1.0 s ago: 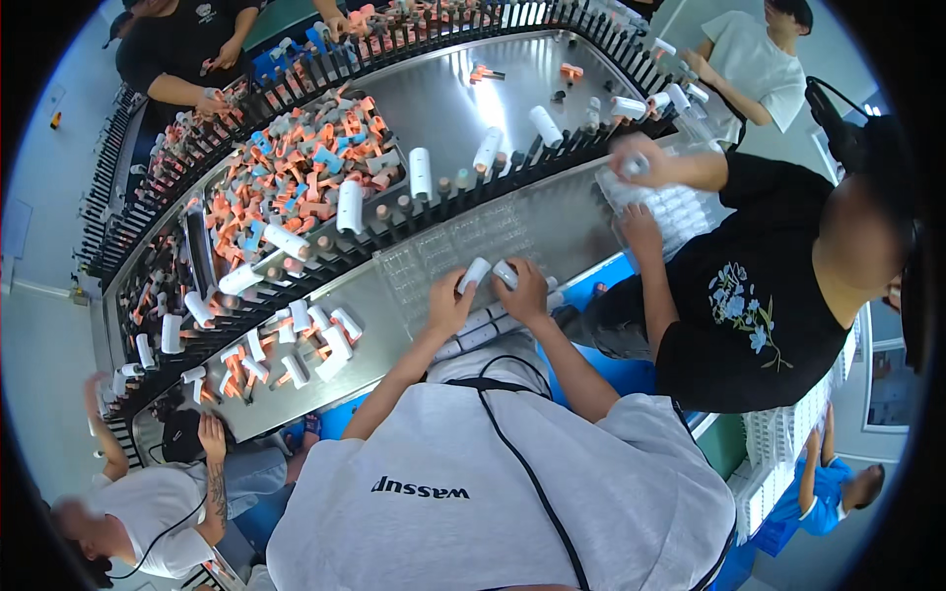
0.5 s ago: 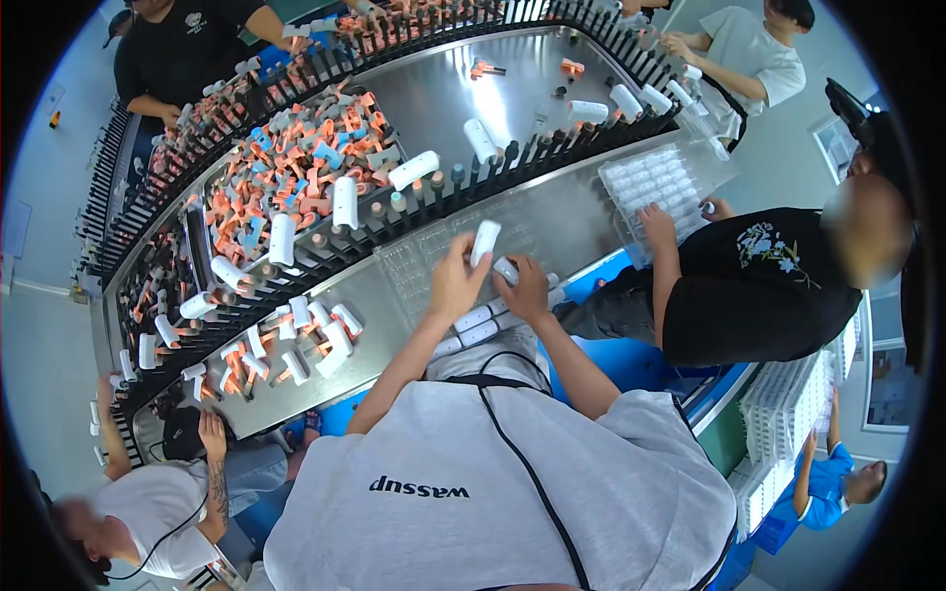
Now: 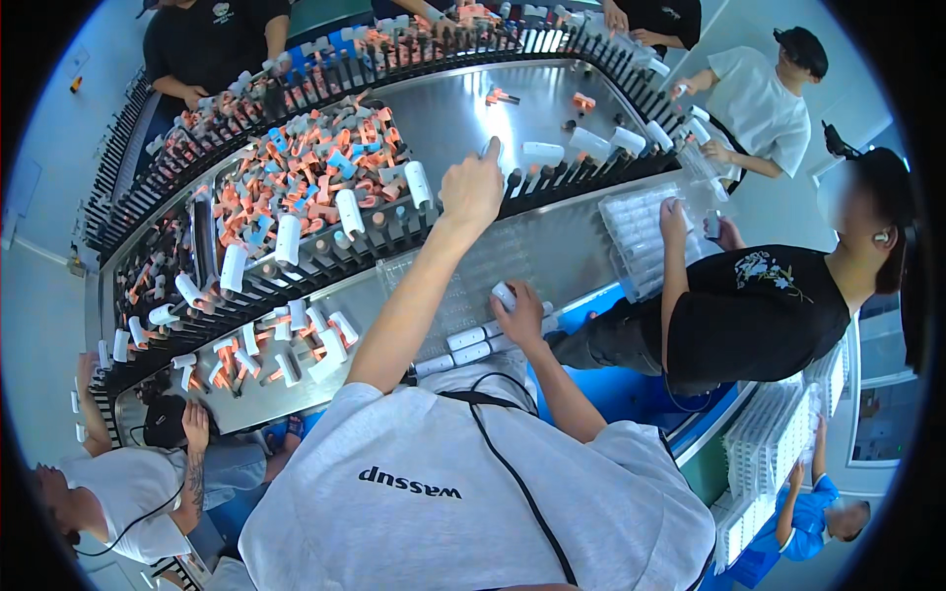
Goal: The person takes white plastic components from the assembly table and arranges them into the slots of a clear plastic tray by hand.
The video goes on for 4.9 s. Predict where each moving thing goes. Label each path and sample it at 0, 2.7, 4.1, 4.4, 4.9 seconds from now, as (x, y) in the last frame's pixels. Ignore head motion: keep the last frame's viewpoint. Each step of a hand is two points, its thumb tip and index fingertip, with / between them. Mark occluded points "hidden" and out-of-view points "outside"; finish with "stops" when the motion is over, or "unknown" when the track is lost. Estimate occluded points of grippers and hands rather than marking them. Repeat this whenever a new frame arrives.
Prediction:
white plastic shell: (504, 295) (507, 289) (516, 281) (502, 280) (507, 296)
left hand: (494, 171)/(492, 138) (180, 377)/(165, 332) (487, 331)/(486, 318) (473, 329)/(470, 316) (458, 363)/(449, 345)
right hand: (494, 298)/(507, 284) (499, 293)/(512, 278) (509, 285)/(522, 271) (494, 284)/(506, 270) (493, 303)/(500, 293)

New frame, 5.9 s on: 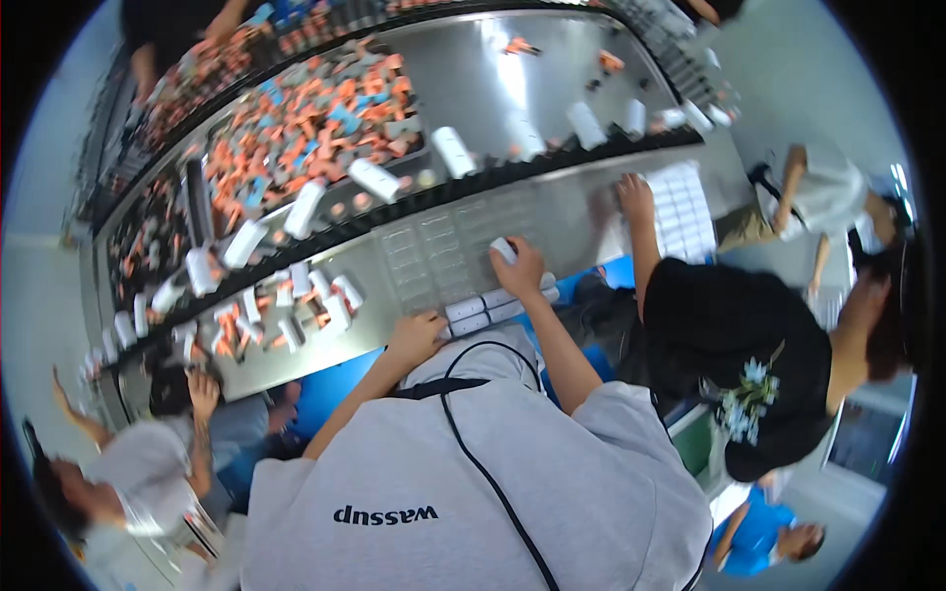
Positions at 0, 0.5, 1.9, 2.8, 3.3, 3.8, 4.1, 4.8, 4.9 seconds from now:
white plastic shell: (504, 250) (514, 244) (575, 252) (564, 273) (583, 160) (422, 151) (372, 176) hidden hidden
white plastic shell: hidden hidden (694, 102) (576, 126) hidden hidden hidden hidden hidden
left hand: (443, 342)/(443, 328) (447, 337)/(451, 321) (697, 116)/(703, 92) (562, 155)/(563, 108) (504, 245)/(489, 200) (415, 350)/(408, 330) (462, 337)/(458, 315) (488, 321)/(483, 306) (488, 319)/(482, 306)
right hand: (492, 251)/(505, 239) (502, 244)/(517, 232) (574, 250)/(566, 252) (560, 271)/(559, 275) (579, 153)/(569, 152) (411, 163)/(434, 150) (373, 206)/(398, 165) (527, 310)/(523, 294) (529, 310)/(525, 294)

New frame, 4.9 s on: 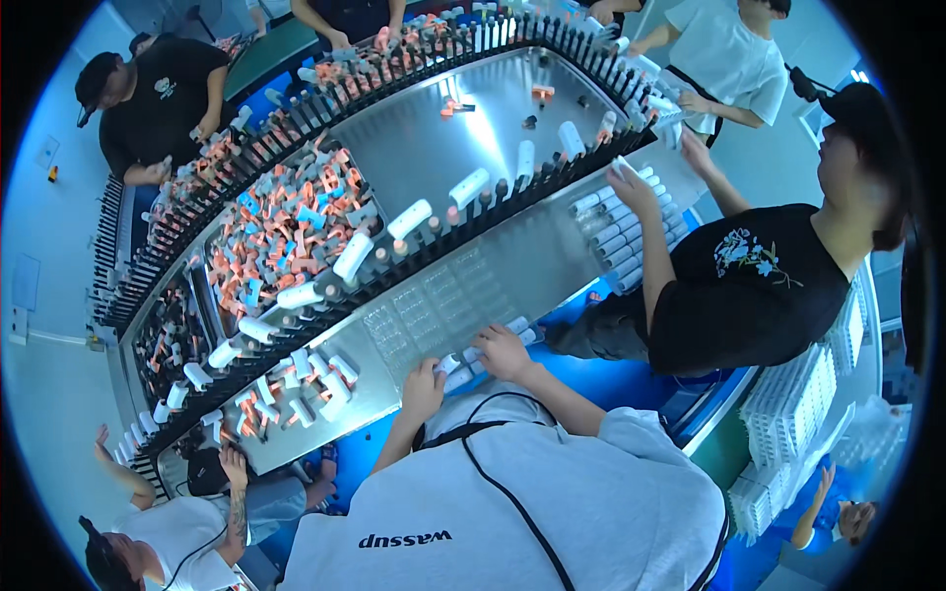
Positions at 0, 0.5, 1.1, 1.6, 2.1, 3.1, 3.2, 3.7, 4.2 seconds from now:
white plastic shell: (448, 363) (415, 344) (402, 331) (403, 332) (441, 325) (438, 195) (431, 207) (352, 253) hidden
white plastic shell: (475, 353) (461, 322) (450, 311) (451, 311) (451, 310) (456, 311) (457, 314) (453, 316) (496, 311)
left hand: (443, 374)/(436, 363) (416, 346)/(415, 343) (399, 322)/(404, 319) (401, 324)/(405, 324) (448, 320)/(443, 308) (445, 198)/(434, 171) (437, 214)/(426, 186) (378, 282)/(343, 235) (467, 363)/(467, 348)
right hand: (482, 359)/(475, 345) (466, 320)/(466, 309) (449, 298)/(448, 308) (449, 302)/(450, 309) (453, 305)/(451, 307) (453, 306)/(454, 312) (451, 309)/(453, 315) (447, 307)/(448, 315) (493, 299)/(491, 304)

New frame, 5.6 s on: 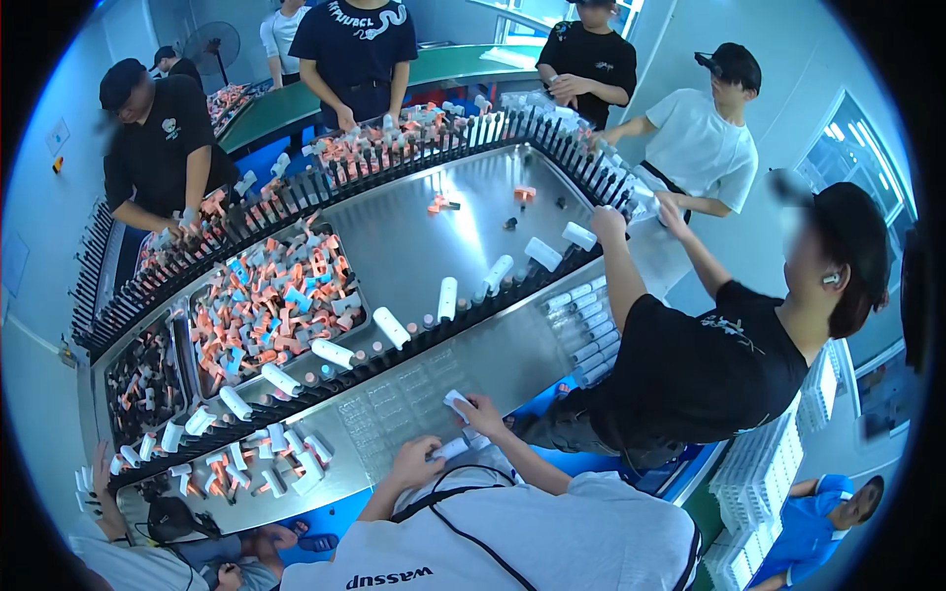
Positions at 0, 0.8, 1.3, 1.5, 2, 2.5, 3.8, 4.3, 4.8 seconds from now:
white plastic shell: (460, 405) (429, 395) (430, 393) (432, 396) (429, 395) (429, 395) (427, 386) (420, 394) (422, 416)
white plastic shell: (449, 449) (390, 420) (390, 417) (391, 418) (388, 417) (389, 416) (385, 406) (384, 418) (376, 440)
left hand: (443, 461)/(440, 449) (380, 422)/(382, 413) (381, 420)/(382, 410) (382, 422)/(382, 411) (379, 420)/(383, 411) (379, 420)/(382, 409) (374, 410)/(377, 400) (375, 425)/(377, 408) (377, 448)/(378, 430)
right hand: (453, 400)/(455, 409) (426, 388)/(425, 396) (424, 388)/(427, 394) (425, 390)/(429, 396) (423, 392)/(429, 397) (422, 393)/(429, 396) (420, 387)/(428, 389) (413, 396)/(422, 396) (412, 414)/(422, 409)

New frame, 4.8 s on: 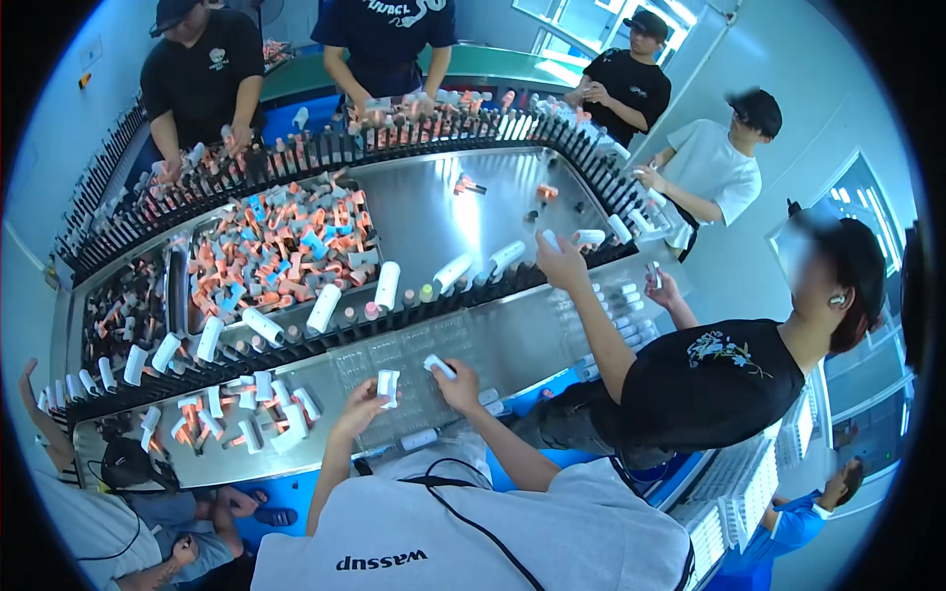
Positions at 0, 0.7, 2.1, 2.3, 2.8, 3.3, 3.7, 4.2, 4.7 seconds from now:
white plastic shell: (440, 369) (441, 379) (445, 360) (449, 355) (449, 354) (443, 348) stops
white plastic shell: (387, 389) (386, 394) (392, 375) (396, 369) (397, 373) (391, 368) stops
left hand: (388, 398)/(390, 379) (388, 403)/(390, 387) (389, 377)/(392, 369) (394, 370)/(397, 364) (395, 373)/(396, 366) (388, 367)/(392, 362) stops
right hand: (432, 365)/(440, 363) (433, 380)/(442, 375) (438, 359)/(444, 359) (442, 356)/(448, 357) (439, 353)/(444, 351) (437, 345)/(442, 349) stops

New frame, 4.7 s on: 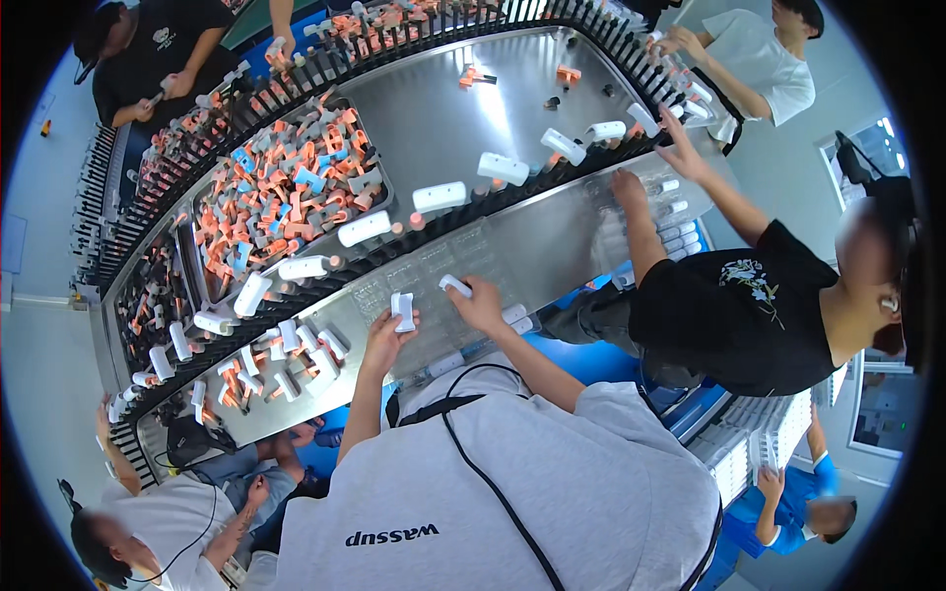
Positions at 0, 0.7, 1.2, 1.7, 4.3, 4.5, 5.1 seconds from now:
white plastic shell: (455, 288) (462, 295) (459, 306) (464, 301) (466, 300) (450, 307) (473, 294)
white plastic shell: (402, 312) (405, 321) (412, 314) (437, 312) (433, 319) stops
left hand: (399, 315)/(405, 304) (401, 322)/(406, 311) (416, 328)/(409, 306) (434, 328)/(434, 308) (358, 378)/(359, 376) (342, 388)/(346, 384) (345, 373)/(347, 371)
right hand: (448, 288)/(458, 286) (454, 293)/(462, 292) (457, 316)/(459, 296) (472, 319)/(468, 298) (471, 306)/(466, 294) (455, 315)/(448, 307) (474, 298)/(471, 287)

